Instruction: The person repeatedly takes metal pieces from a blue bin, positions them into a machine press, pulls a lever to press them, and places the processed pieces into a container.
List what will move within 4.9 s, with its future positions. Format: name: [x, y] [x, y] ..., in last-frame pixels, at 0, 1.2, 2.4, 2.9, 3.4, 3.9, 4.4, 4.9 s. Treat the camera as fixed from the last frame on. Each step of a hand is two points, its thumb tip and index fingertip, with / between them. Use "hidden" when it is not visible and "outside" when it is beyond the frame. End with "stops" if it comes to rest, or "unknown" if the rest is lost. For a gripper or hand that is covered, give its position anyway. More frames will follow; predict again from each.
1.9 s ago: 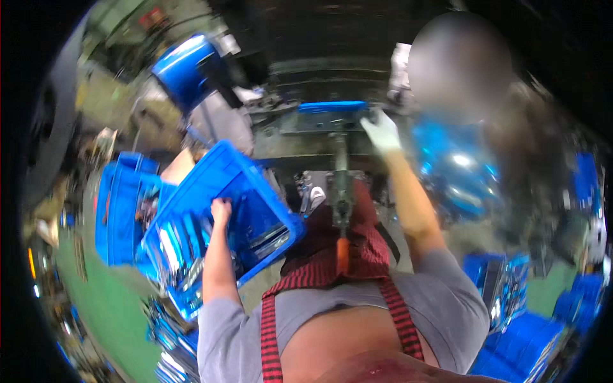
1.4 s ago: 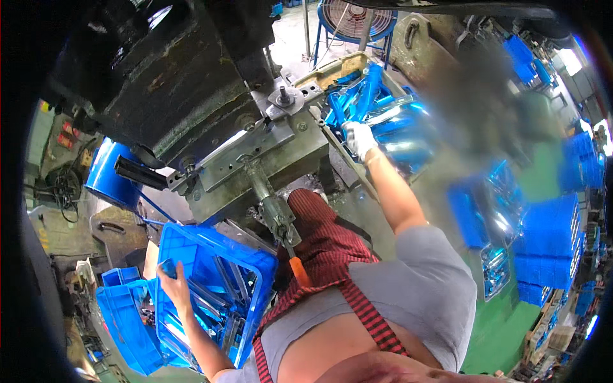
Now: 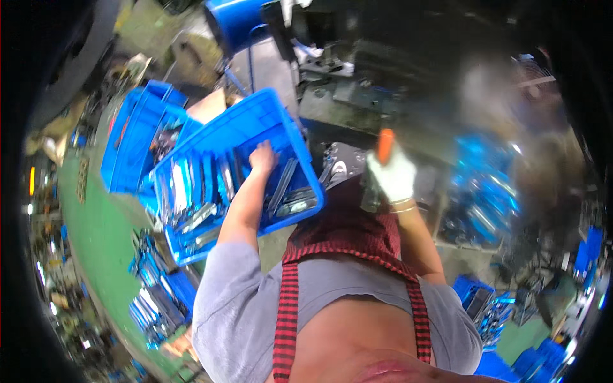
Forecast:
clamp lever with orange handle: [385, 146] [374, 240] [374, 240] [374, 240] [362, 247] [384, 147] [369, 242] [369, 242]
blue metal strip: hidden [336, 94] [396, 93] [508, 175] hidden hidden hidden hidden
blue metal strip: hidden hidden [268, 162] [272, 88] [383, 91] [387, 90] [382, 86] hidden
blue metal strip: hidden hidden hidden hidden hidden hidden [269, 168] [293, 82]
left hand: [279, 154]/[267, 145] [291, 84]/[294, 82] [270, 155]/[262, 149] [221, 95]/[227, 85] [358, 91]/[361, 93] [297, 193]/[293, 189] [281, 167]/[271, 152] [252, 94]/[258, 83]
right hand: [372, 152]/[388, 141] [405, 184]/[412, 169] [424, 112]/[432, 108] [483, 159]/[473, 159] [366, 218]/[363, 211] [369, 153]/[384, 144] [425, 107]/[430, 102] [476, 176]/[469, 181]

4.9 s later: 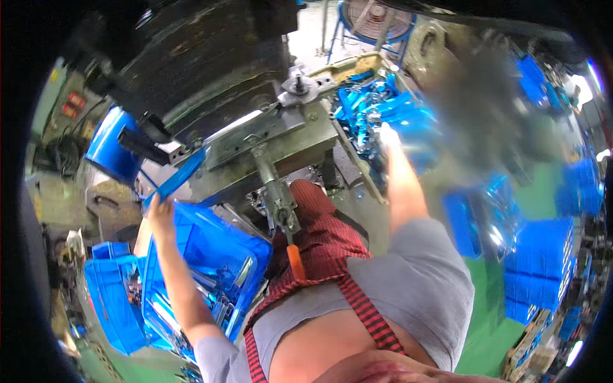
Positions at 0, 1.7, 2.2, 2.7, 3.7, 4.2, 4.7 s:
clamp lever with orange handle: [296, 262] [296, 262] [300, 266] [262, 196] [251, 183] [300, 262] [300, 262]
blue metal strip: [179, 178] [404, 102] hidden hidden hidden hidden hidden
blue metal strip: hidden [144, 205] [239, 130] [240, 126] [240, 126] [240, 126] [392, 100]
left hand: [158, 211]/[157, 199] [136, 224]/[131, 216] [223, 141]/[227, 140] [170, 227]/[171, 225] [178, 214]/[176, 211] [178, 273]/[174, 268] [130, 213]/[135, 205]
right hand: [376, 124]/[375, 132] [377, 121]/[380, 127] [306, 246]/[293, 245] [264, 199]/[266, 189] [257, 184]/[262, 164] [286, 120]/[293, 115] [380, 107]/[372, 114]

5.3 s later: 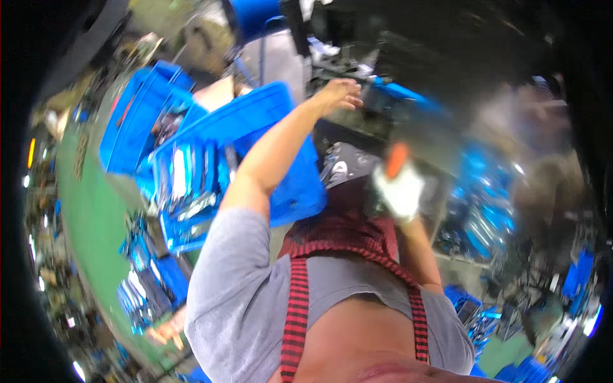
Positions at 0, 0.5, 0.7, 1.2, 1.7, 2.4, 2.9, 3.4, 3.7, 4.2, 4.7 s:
clamp lever with orange handle: [396, 160] [396, 152] [365, 242] [365, 242] [365, 242] [393, 152] [361, 243] stops
blue metal strip: [403, 93] [403, 93] [403, 93] [516, 180] hidden hidden hidden hidden hidden hidden hidden
blue metal strip: hidden [247, 155] [227, 169] [250, 126] [374, 89] [404, 101] [403, 96] [520, 186] [512, 179] hidden hidden
blue metal strip: hidden hidden hidden hidden hidden [247, 159] [243, 175] [248, 162] [249, 168] [267, 179] [267, 181]
left hand: [358, 86]/[358, 89] [229, 145]/[231, 141] [223, 150]/[226, 147] [208, 114]/[213, 101] [334, 83]/[334, 78] [230, 147]/[234, 141] [248, 150]/[236, 136] [253, 137]/[247, 118] [256, 146]/[251, 126] [272, 160]/[264, 142] [271, 156]/[263, 140]
right hand: [380, 166]/[393, 158] [382, 157]/[400, 149] [421, 126]/[421, 121] [479, 186]/[471, 191] [380, 220]/[379, 197] [381, 156]/[398, 145] [434, 117]/[445, 114] [492, 184]/[491, 186] [487, 191]/[492, 193] [493, 176]/[504, 181] [478, 212]/[488, 213]

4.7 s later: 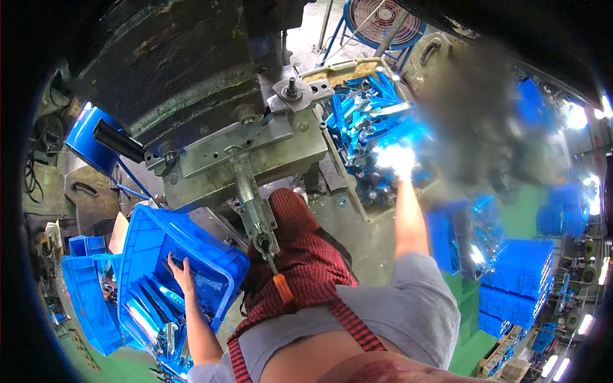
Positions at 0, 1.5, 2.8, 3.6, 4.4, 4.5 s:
clamp lever with orange handle: [284, 290] [284, 290] [284, 290] [295, 275] [260, 176] [258, 179]
blue metal strip: [198, 279] [196, 281] [197, 278] [181, 169] [222, 133] hidden
left hand: [185, 258]/[170, 251] [187, 262]/[172, 258] [186, 260]/[170, 254] [166, 175]/[167, 175] [180, 255]/[173, 253] [181, 257]/[176, 256]
right hand: [389, 149]/[399, 142] [381, 127]/[399, 120] [396, 76]/[398, 75] [280, 271]/[273, 271] [237, 196]/[244, 172] [236, 200]/[244, 176]

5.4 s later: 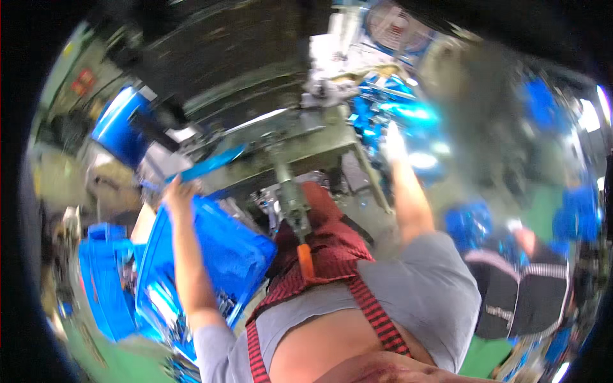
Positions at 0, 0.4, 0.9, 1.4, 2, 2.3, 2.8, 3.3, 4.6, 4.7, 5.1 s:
clamp lever with orange handle: [306, 262] [331, 245] [284, 166] [285, 161] [292, 158] [293, 163] [276, 170] [317, 259] [317, 259] [316, 262] [313, 264]
blue metal strip: [206, 166] [257, 123] [260, 118] [260, 118] [260, 118] [260, 118] [260, 118] [260, 118] hidden hidden hidden
blue metal strip: hidden hidden hidden hidden hidden hidden hidden hidden [156, 232] [185, 194] [253, 122]
left hand: [178, 184]/[180, 176] [244, 129]/[250, 126] [172, 225]/[174, 218] [153, 328]/[156, 338] [157, 307]/[160, 321] [155, 308]/[161, 312] [190, 247]/[194, 252] [182, 243]/[186, 246] [143, 228]/[135, 210] [157, 190]/[149, 182] [224, 135]/[229, 134]
right hand: [386, 128]/[382, 135] [305, 241]/[294, 239] [266, 181]/[279, 169] [268, 178]/[275, 169] [281, 171]/[285, 161] [283, 174]/[287, 163] [272, 178]/[279, 163] [308, 137]/[309, 136] [320, 215]/[313, 196] [304, 246]/[295, 229] [300, 255]/[300, 245]

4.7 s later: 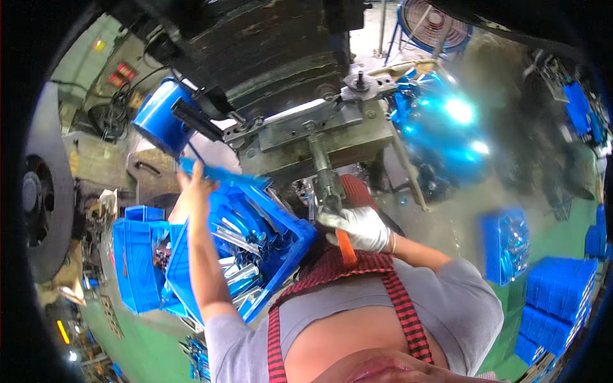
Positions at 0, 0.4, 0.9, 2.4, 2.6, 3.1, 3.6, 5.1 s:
clamp lever with orange handle: [346, 247] [343, 250] [314, 161] [344, 250] [343, 257] [322, 159] [336, 252] [357, 249]
blue metal strip: [225, 175] [294, 113] [296, 111] hidden hidden hidden hidden hidden
blue metal strip: hidden hidden hidden [266, 128] [295, 113] [304, 110] [301, 110] hidden
left hand: [199, 172]/[191, 165] [267, 125]/[271, 125] [216, 195]/[216, 196] [235, 152]/[230, 147] [262, 122]/[272, 122] [221, 197]/[225, 191] [213, 216]/[219, 201] [217, 242]/[217, 237]
right hand: [337, 233]/[329, 215] [332, 241]/[333, 231] [310, 169]/[320, 157] [345, 227]/[335, 215] [335, 243]/[330, 234] [313, 170]/[324, 156] [337, 111]/[343, 108] [331, 237]/[332, 230]

